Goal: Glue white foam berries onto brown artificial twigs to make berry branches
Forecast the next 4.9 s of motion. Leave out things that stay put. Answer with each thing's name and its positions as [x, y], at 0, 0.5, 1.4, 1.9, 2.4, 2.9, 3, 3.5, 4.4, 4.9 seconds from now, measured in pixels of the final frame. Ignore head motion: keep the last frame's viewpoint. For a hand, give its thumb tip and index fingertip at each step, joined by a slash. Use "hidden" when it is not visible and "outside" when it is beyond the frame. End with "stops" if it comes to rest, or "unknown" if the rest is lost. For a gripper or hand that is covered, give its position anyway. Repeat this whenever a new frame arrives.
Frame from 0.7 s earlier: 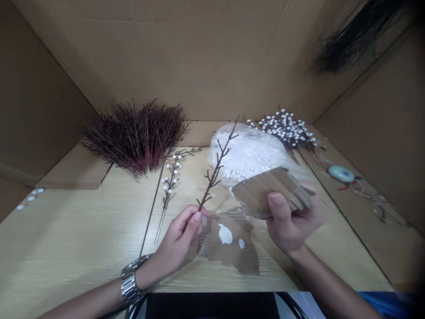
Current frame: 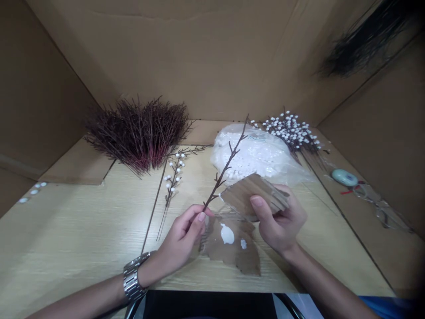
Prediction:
cardboard glue applicator with black lettering: [254, 197] [253, 195] [263, 192] [240, 213] [235, 210] [235, 209] [235, 209] [237, 212] stops
right hand: [248, 196]/[253, 191] [250, 196]/[254, 192] [252, 199]/[264, 184] [248, 204]/[232, 198] [243, 204]/[232, 199] [244, 204]/[232, 198] [244, 204]/[233, 198] [247, 208]/[235, 199] [251, 212]/[236, 199] [253, 213]/[236, 198]

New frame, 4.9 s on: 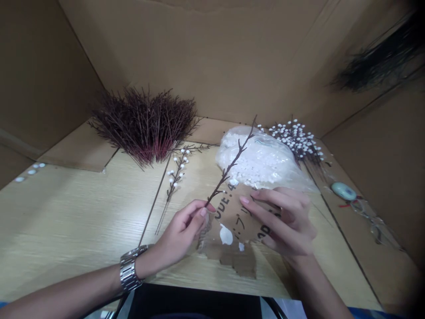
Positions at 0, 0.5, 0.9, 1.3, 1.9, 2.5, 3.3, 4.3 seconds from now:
cardboard glue applicator with black lettering: [244, 214] [248, 214] [247, 211] [252, 210] [282, 175] [254, 183] [249, 184] [255, 183]
right hand: [260, 216]/[245, 200] [263, 213]/[247, 199] [263, 213]/[245, 198] [267, 211]/[252, 194] [276, 186]/[274, 182] [259, 191]/[257, 189] [253, 190]/[251, 187] [258, 189]/[256, 187]

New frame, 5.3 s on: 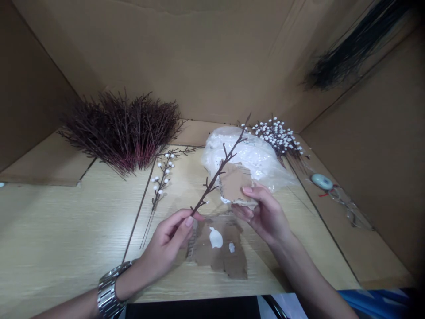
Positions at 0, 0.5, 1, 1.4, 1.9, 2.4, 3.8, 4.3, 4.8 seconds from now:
bare brown artificial twig: [222, 166] [227, 166] [230, 167] [231, 166] [219, 166] [219, 169] [237, 196] [243, 205] [243, 207]
cardboard glue applicator with black lettering: [237, 184] [246, 183] [241, 185] [242, 185] [271, 174] [246, 251] [268, 252] [273, 247] [274, 246]
left hand: [190, 219]/[200, 220] [191, 219]/[201, 221] [192, 220]/[202, 221] [192, 220]/[201, 221] [191, 215]/[201, 217] [192, 216]/[199, 217] [187, 229]/[195, 225] [188, 231]/[195, 226] [187, 231]/[192, 224]
right hand: [242, 188]/[247, 197] [248, 187]/[252, 194] [245, 189]/[250, 194] [245, 189]/[250, 193] [271, 183]/[272, 188] [241, 222]/[230, 229] [245, 240]/[238, 229] [252, 224]/[246, 226] [254, 226]/[244, 224]

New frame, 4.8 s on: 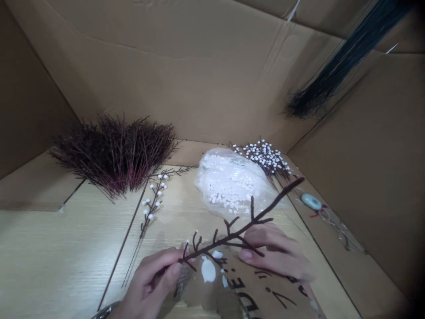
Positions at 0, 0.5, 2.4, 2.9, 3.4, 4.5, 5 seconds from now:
bare brown artificial twig: [236, 234] [235, 232] [233, 229] [237, 238] [229, 225] [244, 239] [229, 224]
cardboard glue applicator with black lettering: [266, 284] [265, 283] hidden [266, 285] hidden [227, 245] [225, 252]
left hand: [177, 264]/[183, 255] [180, 262]/[189, 258] [182, 262]/[192, 262] [181, 265]/[193, 268] [180, 264]/[191, 270] [181, 265]/[188, 276] [180, 259]/[189, 264]

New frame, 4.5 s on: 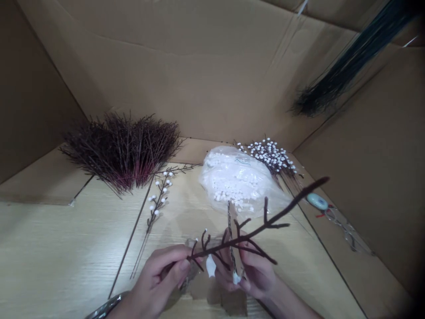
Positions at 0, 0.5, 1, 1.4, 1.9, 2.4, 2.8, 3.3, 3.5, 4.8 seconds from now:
bare brown artificial twig: [249, 237] [234, 221] [228, 213] [221, 201] [229, 202] [229, 202] [229, 202] [225, 199] [229, 202] [231, 202]
cardboard glue applicator with black lettering: [233, 242] [231, 248] [232, 251] [264, 230] [275, 250] [272, 242] [280, 245] [302, 234] [295, 239] [272, 223]
left hand: [188, 259]/[194, 271] [186, 253]/[195, 259] [185, 253]/[194, 258] [186, 252]/[196, 255] [188, 250]/[196, 258] [187, 250]/[196, 257] [187, 250]/[195, 256] [187, 248]/[193, 251] [189, 249]/[193, 251] [190, 247]/[191, 257]
right hand: [241, 248]/[230, 262] [237, 250]/[223, 260] [239, 253]/[225, 258] [258, 245]/[246, 238] [257, 259]/[247, 266] [252, 255]/[256, 239] [260, 260]/[255, 256] [275, 248]/[270, 248] [270, 250]/[266, 257] [266, 236]/[266, 256]

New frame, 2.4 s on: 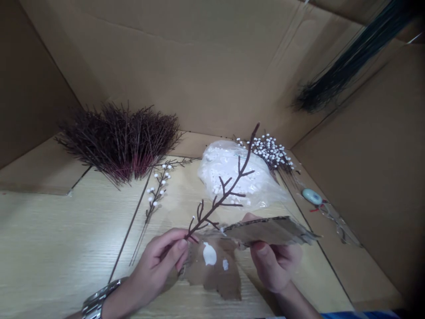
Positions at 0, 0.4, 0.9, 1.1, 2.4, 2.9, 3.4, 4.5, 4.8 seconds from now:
bare brown artificial twig: [227, 194] [227, 194] [223, 191] [227, 194] [229, 194] [202, 179] [198, 179] [207, 194] [209, 193]
cardboard glue applicator with black lettering: [268, 231] [276, 234] [297, 224] [290, 229] [269, 213] [288, 207] [284, 184] [252, 198] [258, 198]
left hand: [185, 239]/[193, 246] [185, 239]/[193, 244] [185, 236]/[191, 240] [187, 238]/[191, 240] [188, 236]/[189, 246] [183, 228]/[191, 233] [184, 228]/[191, 238] [188, 233]/[191, 246] [187, 233]/[190, 246]
right hand: [248, 243]/[252, 229] [255, 247]/[251, 244] [270, 237]/[266, 238] [265, 238]/[261, 246] [263, 225]/[261, 245] [275, 218]/[274, 237] [277, 196]/[275, 205] [247, 207]/[247, 219] [253, 205]/[257, 224]

